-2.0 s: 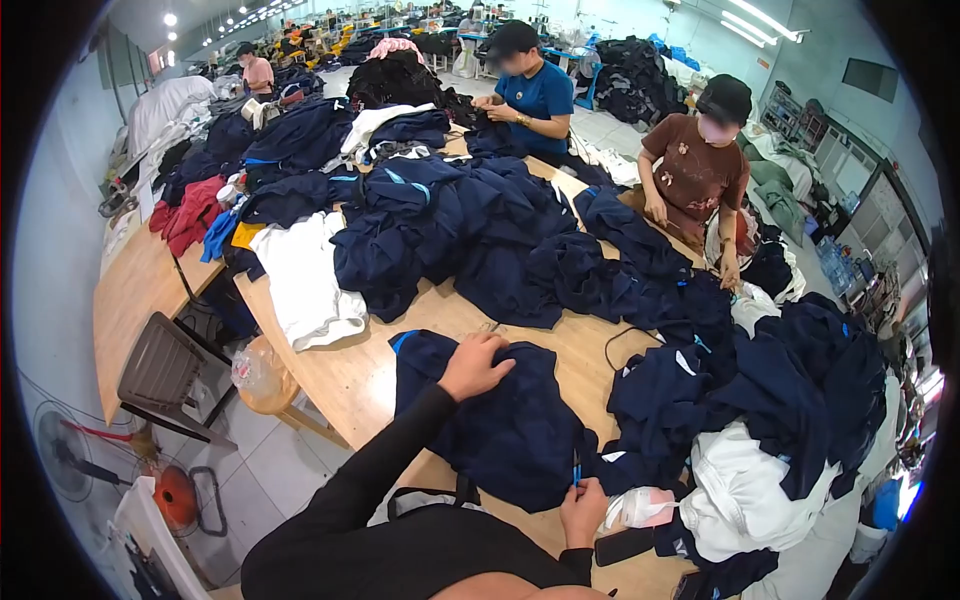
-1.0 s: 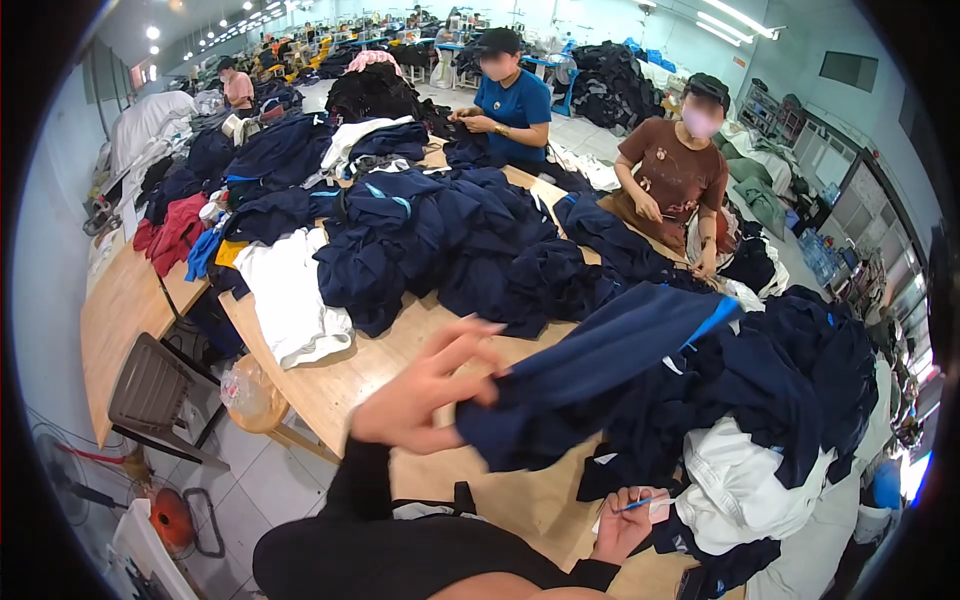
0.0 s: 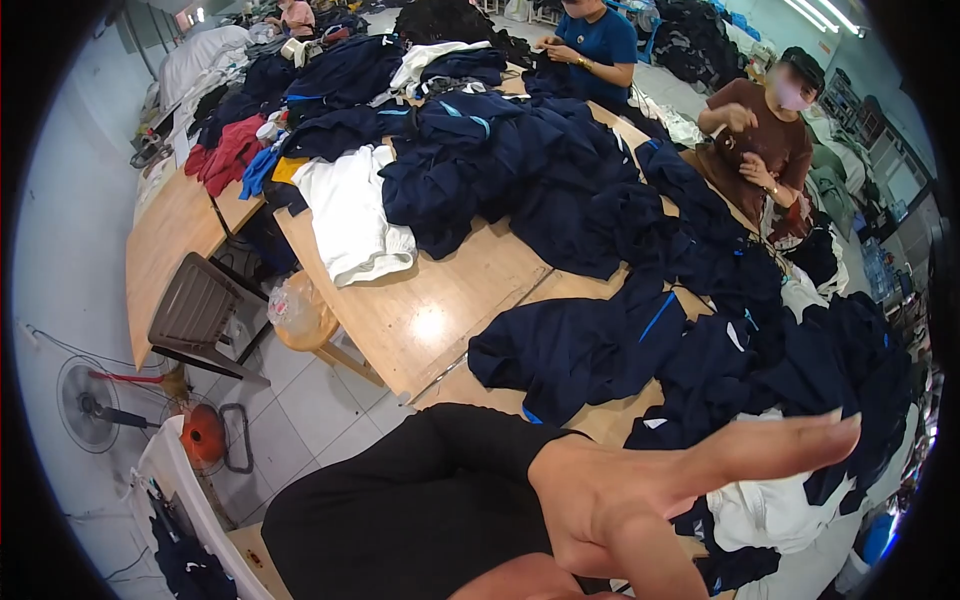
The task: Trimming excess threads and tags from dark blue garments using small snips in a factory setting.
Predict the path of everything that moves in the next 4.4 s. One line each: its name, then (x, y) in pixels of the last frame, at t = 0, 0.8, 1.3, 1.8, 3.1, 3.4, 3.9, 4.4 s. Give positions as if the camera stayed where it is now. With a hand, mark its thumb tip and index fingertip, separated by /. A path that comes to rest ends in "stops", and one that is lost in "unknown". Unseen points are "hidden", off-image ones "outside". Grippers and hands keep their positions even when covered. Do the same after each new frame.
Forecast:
navy garment with blue trim: (573, 348) (573, 348) (588, 351) (574, 339) (567, 381) (573, 412) (560, 420) (574, 420)
blue-handled thread snips: (680, 477) (675, 473) (651, 434) (576, 399) (661, 440) (687, 453) (698, 462) (703, 458)
left hand: (744, 505)/(817, 461) (489, 362)/(493, 350) (506, 325)/(511, 318) (500, 360)/(505, 341) (502, 399)/(500, 388) (470, 353)/(497, 345) (486, 365)/(485, 365) (540, 395)/(521, 392)
right hand: (693, 469)/(693, 465) (666, 457)/(661, 448) (630, 421)/(631, 424) (557, 389)/(578, 382) (643, 436)/(643, 435) (674, 455)/(668, 448) (691, 467)/(681, 458) (690, 453)/(681, 445)

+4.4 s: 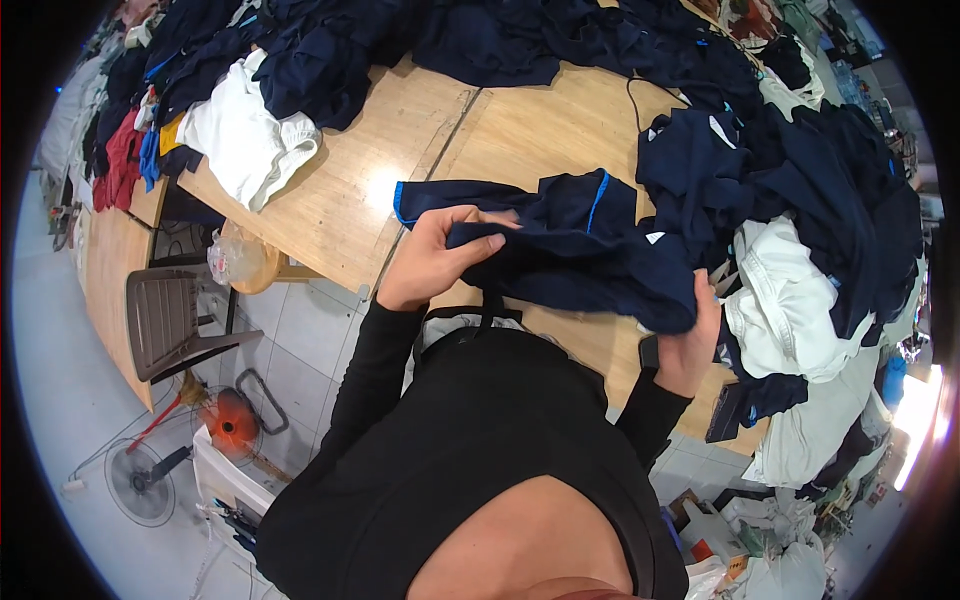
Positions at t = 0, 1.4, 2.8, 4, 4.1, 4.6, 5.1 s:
navy garment with blue trim: (555, 255) (555, 231) (541, 241) (540, 235) (546, 238) (569, 246) (588, 234)
blue-handled thread snips: (720, 280) (600, 282) (601, 284) (606, 269) (608, 276) (839, 565) (670, 309)
left hand: (502, 238)/(475, 242) (542, 257)/(486, 253) (522, 226)/(515, 242) (526, 232)/(518, 245) (531, 233)/(521, 246) (503, 253)/(489, 245) (520, 258)/(516, 235)
right hand: (704, 275)/(691, 265) (572, 280)/(607, 270) (569, 281)/(600, 271) (571, 268)/(600, 259) (570, 274)/(602, 260) (856, 538)/(853, 518) (660, 290)/(658, 283)

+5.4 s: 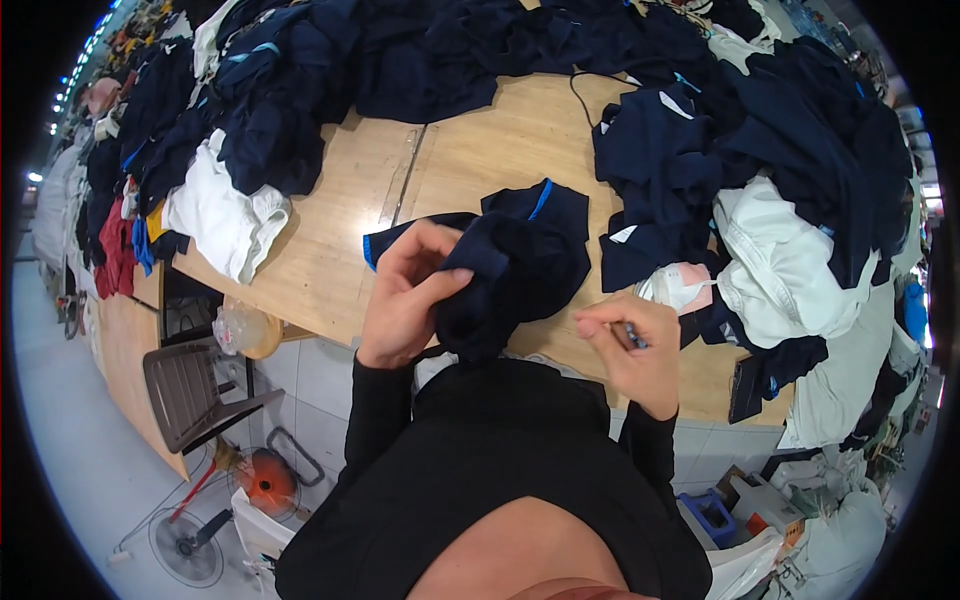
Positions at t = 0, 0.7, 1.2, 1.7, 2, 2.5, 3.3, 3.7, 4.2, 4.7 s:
navy garment with blue trim: (502, 267) (533, 277) (534, 272) (510, 271) (511, 266) (490, 273) (481, 248) (405, 231) (461, 232) (464, 231)
blue-handled thread snips: (630, 334) (690, 299) (682, 288) (593, 285) (655, 269) (593, 255) (606, 233) (686, 282) (571, 242) (586, 243)
left hand: (471, 275)/(459, 258) (459, 268)/(461, 282) (434, 221)/(452, 250) (458, 227)/(448, 207) (508, 284)/(516, 249) (475, 237)/(455, 248) (431, 349)/(413, 225) (366, 280)/(338, 253) (399, 277)/(399, 261) (412, 260)/(399, 261)
right hand: (582, 323)/(584, 306) (663, 274)/(649, 266) (653, 258)/(640, 267) (567, 273)/(569, 276) (641, 261)/(634, 257) (578, 252)/(575, 256) (573, 237)/(583, 223) (660, 273)/(659, 267) (545, 243)/(555, 229) (553, 244)/(565, 231)

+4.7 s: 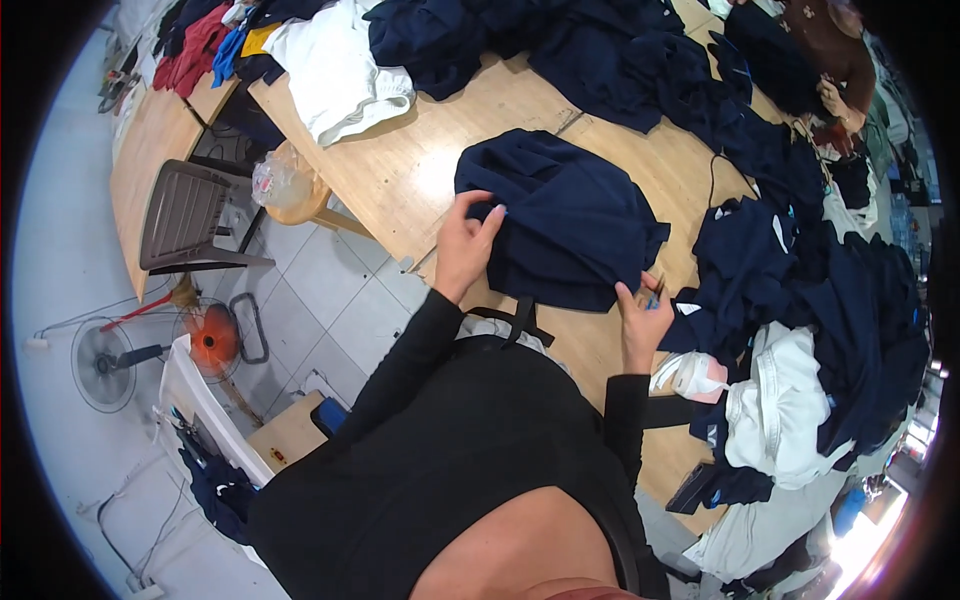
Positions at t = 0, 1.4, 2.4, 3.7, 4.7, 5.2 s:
navy garment with blue trim: (558, 220) (561, 225) (565, 228) (561, 222) (540, 223) (560, 198)
blue-handled thread snips: (655, 294) hidden hidden (756, 372) (678, 348) (685, 353)
left hand: (508, 220)/(492, 212) (514, 191)/(555, 194) (532, 216)/(546, 194) (451, 189)/(428, 173) (623, 208)/(630, 189) (485, 253)/(505, 256)
right hand: (629, 278)/(644, 273) (767, 501)/(749, 503) (761, 498)/(731, 499) (740, 351)/(739, 342) (670, 324)/(663, 322) (675, 331)/(667, 328)

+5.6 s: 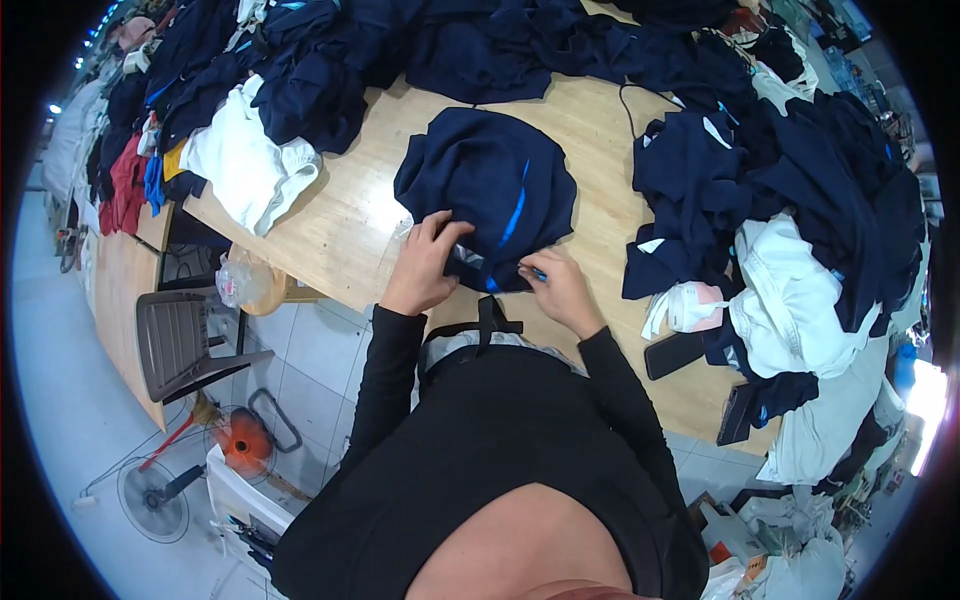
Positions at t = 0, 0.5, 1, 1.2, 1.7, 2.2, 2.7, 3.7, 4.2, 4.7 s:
navy garment with blue trim: (486, 195) (510, 209) (499, 242) (497, 245) (508, 239) (521, 222) (697, 251) stops
navy garment with blue trim: (478, 60) (478, 60) (478, 60) (478, 60) (478, 60) (478, 60) (478, 60) (495, 45) (480, 68) (540, 296)
blue-handled thread snips: (535, 274) (627, 243) (688, 285) (693, 284) (688, 284) (688, 302) (723, 386) (762, 363) (741, 395) (681, 286)
left hand: (451, 266)/(466, 231) (441, 213)/(451, 199) (366, 222)/(394, 222) (358, 222)/(394, 222) (393, 224)/(418, 208) (513, 208)/(509, 185) (586, 168)/(594, 109) (491, 104)/(488, 65) (489, 144)/(473, 146) (485, 204)/(478, 198)
right hand: (527, 274)/(531, 262) (612, 236)/(594, 239) (655, 267)/(652, 262) (662, 265)/(659, 254) (657, 265)/(642, 257) (669, 287)/(659, 281) (753, 369)/(753, 356) (758, 339)/(755, 330) (736, 370)/(733, 362) (659, 273)/(648, 265)

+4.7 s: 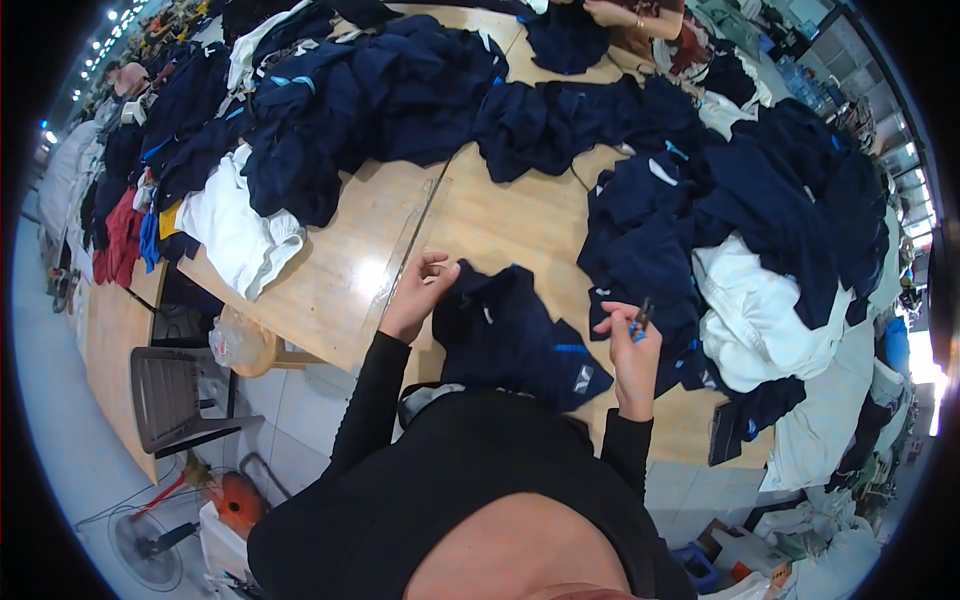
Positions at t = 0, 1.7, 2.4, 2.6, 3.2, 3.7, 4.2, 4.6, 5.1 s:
navy garment with blue trim: (510, 345) (555, 342) (537, 337) (531, 334) (528, 336) (533, 343) (532, 338) (537, 343) (517, 323)
blue-handled thread snips: (641, 319) (651, 315) (610, 377) (589, 368) (603, 372) (597, 354) (586, 366) (616, 328) (564, 338)
left hand: (454, 265)/(448, 260) (544, 342)/(559, 300) (531, 340)/(531, 345) (527, 333)/(524, 339) (528, 332)/(520, 339) (530, 355)/(511, 354) (525, 341)/(501, 329) (525, 339)/(506, 306) (522, 332)/(501, 303)
right hand: (617, 310)/(607, 305) (632, 327)/(622, 324) (572, 353)/(584, 321) (550, 354)/(556, 331) (557, 349)/(570, 331) (570, 337)/(565, 345) (550, 346)/(560, 342) (592, 325)/(586, 338) (526, 329)/(532, 310)

